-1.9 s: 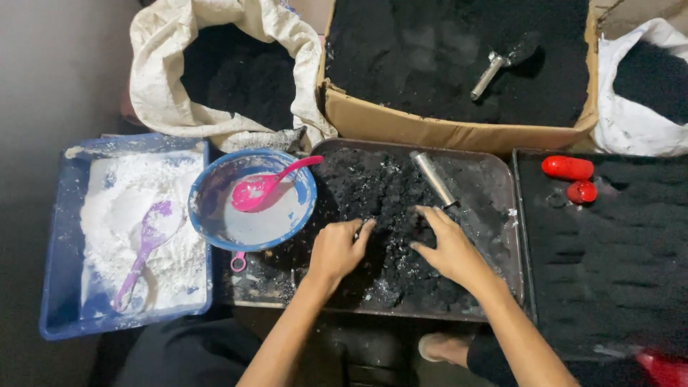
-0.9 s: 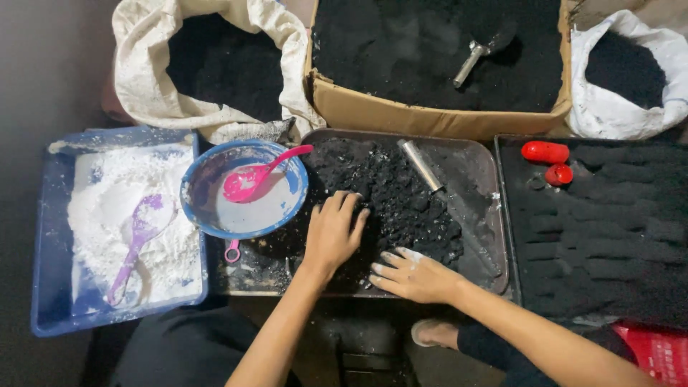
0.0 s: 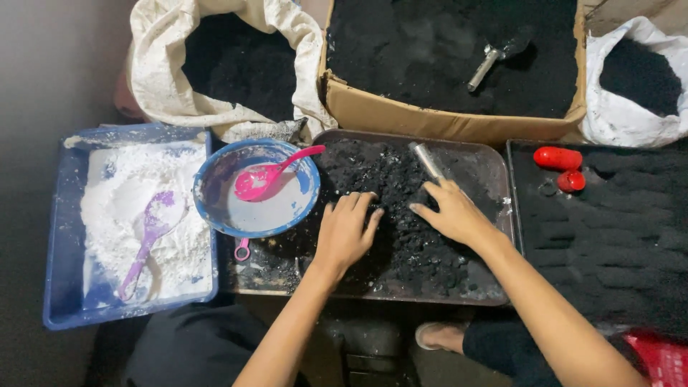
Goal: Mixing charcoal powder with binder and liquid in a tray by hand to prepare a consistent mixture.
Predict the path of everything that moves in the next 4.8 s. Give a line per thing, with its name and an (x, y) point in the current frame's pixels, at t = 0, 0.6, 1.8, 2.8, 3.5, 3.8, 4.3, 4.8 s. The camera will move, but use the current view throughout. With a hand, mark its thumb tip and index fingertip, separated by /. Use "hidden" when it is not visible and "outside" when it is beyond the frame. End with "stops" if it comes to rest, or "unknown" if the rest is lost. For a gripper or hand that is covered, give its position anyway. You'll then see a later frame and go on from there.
left hand: (381, 213)/(374, 197) (386, 224)/(381, 205) (384, 229)/(383, 213) (369, 228)/(372, 217) (373, 224)/(375, 200) (371, 230)/(377, 208) (373, 232)/(376, 205) (374, 235)/(379, 206)
right hand: (415, 207)/(423, 194) (434, 256)/(431, 221) (414, 207)/(426, 216) (428, 199)/(431, 190) (359, 154)/(359, 135) (359, 143)/(359, 117) (415, 262)/(462, 241) (425, 238)/(456, 215)

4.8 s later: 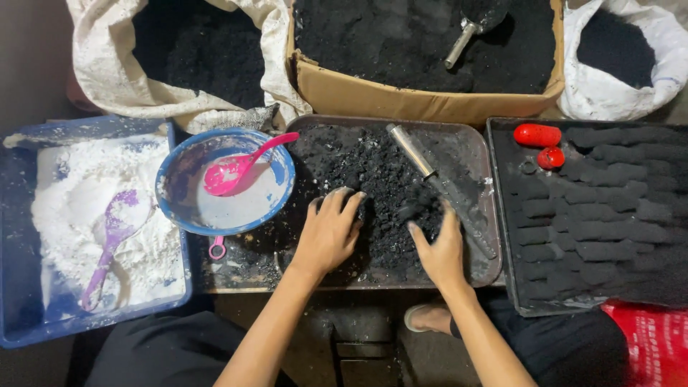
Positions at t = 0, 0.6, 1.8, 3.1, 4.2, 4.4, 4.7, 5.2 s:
black charcoal mixture: (378, 199) (377, 203) (377, 200) (373, 200) (368, 203) (366, 204) (367, 205) (362, 200)
left hand: (358, 225)/(361, 195) (353, 223)/(358, 196) (356, 224)/(363, 205) (357, 227)/(362, 208) (342, 225)/(348, 212) (337, 231)/(343, 213) (339, 232)/(347, 213) (336, 224)/(344, 203)
right hand: (410, 225)/(440, 201) (411, 205)/(417, 186) (399, 199)/(402, 200) (389, 228)/(405, 196) (388, 193)/(383, 180) (383, 202)/(376, 183) (393, 192)/(388, 197) (358, 234)/(351, 172)

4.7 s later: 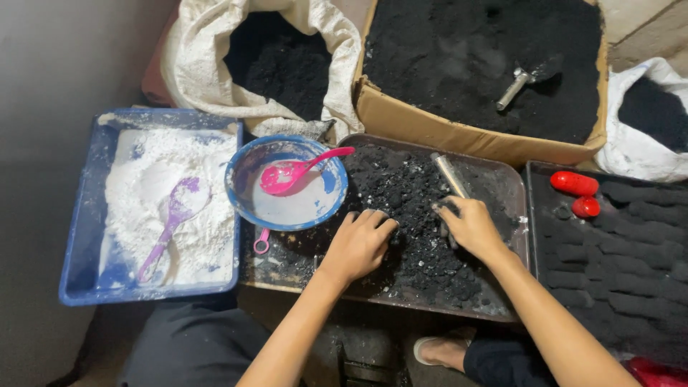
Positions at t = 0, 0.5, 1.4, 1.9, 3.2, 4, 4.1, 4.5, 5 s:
black charcoal mixture: (411, 223) (408, 216) (414, 221) (413, 219) (416, 216) (416, 206) (415, 207) (413, 212) (414, 217)
left hand: (383, 243)/(392, 227) (383, 235)/(392, 216) (412, 237)/(397, 203) (415, 218)/(412, 193) (413, 229)/(422, 194) (403, 212)/(393, 185) (404, 212)/(396, 186) (402, 215)/(402, 189) (398, 220)/(404, 191)
right hand: (440, 213)/(433, 217) (400, 248)/(400, 189) (416, 262)/(405, 219) (411, 246)/(403, 217) (406, 204)/(404, 187) (387, 188)/(381, 190) (383, 188)/(379, 191) (385, 180)/(389, 150) (413, 188)/(417, 164)

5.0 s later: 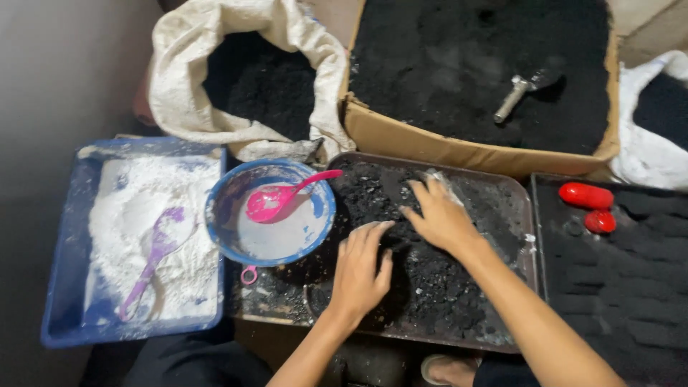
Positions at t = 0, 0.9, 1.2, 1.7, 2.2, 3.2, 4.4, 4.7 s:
left hand: (386, 253)/(391, 222) (393, 264)/(402, 235) (393, 260)/(400, 233) (386, 245)/(391, 218) (388, 239)/(388, 213) (386, 252)/(380, 223) (386, 292)/(385, 250) (383, 280)/(385, 252)
right hand: (406, 211)/(410, 184) (398, 216)/(402, 187) (398, 218)/(404, 203) (400, 213)/(414, 219) (422, 268)/(417, 245) (412, 277)/(415, 262) (457, 330)/(470, 302) (456, 333)/(466, 306)

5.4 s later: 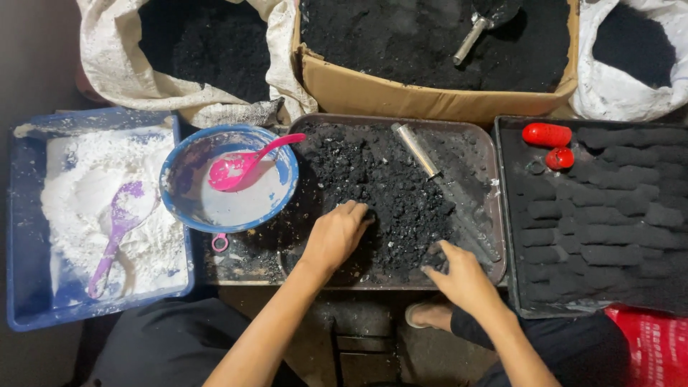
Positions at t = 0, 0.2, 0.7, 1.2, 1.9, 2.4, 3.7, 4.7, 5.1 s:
left hand: (364, 224)/(363, 213) (365, 216)/(361, 209) (363, 197)/(350, 220) (367, 208)/(365, 199) (353, 206)/(352, 193) (353, 220)/(330, 190) (339, 237)/(332, 211) (347, 226)/(332, 213) (346, 219)/(333, 213)
right hand: (429, 273)/(436, 251) (430, 257)/(430, 240) (385, 225)/(382, 206) (385, 233)/(382, 207) (388, 202)/(396, 204) (435, 243)/(441, 214) (392, 259)/(400, 230) (396, 261)/(416, 263) (401, 254)/(407, 260)

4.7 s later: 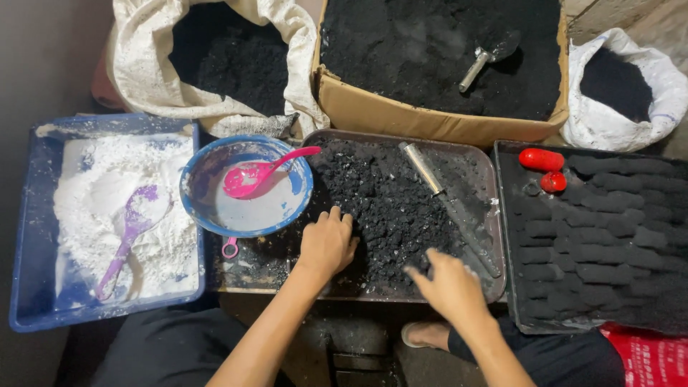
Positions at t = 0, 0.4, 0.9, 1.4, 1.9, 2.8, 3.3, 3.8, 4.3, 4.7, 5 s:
black charcoal mixture: (382, 215) (384, 215) (384, 213) (374, 211) (377, 212) (377, 208) (380, 206) (377, 209) (372, 208) (377, 208) (374, 201)
left hand: (357, 238)/(343, 226) (356, 231)/(343, 225) (355, 234)/(345, 217) (355, 234)/(345, 217) (354, 235)/(343, 218) (353, 230)/(344, 214) (355, 220)/(349, 210) (344, 221)/(345, 205) (349, 225)/(345, 210) (340, 229)/(338, 215) (345, 227)/(343, 214)
right hand: (405, 273)/(424, 276) (409, 266)/(415, 272) (411, 218)/(411, 226) (390, 256)/(387, 196) (397, 241)/(385, 194) (395, 185)/(396, 176) (390, 201)/(392, 189) (361, 239)/(348, 184) (371, 241)/(366, 215) (352, 220)/(357, 205) (339, 198)/(352, 191)

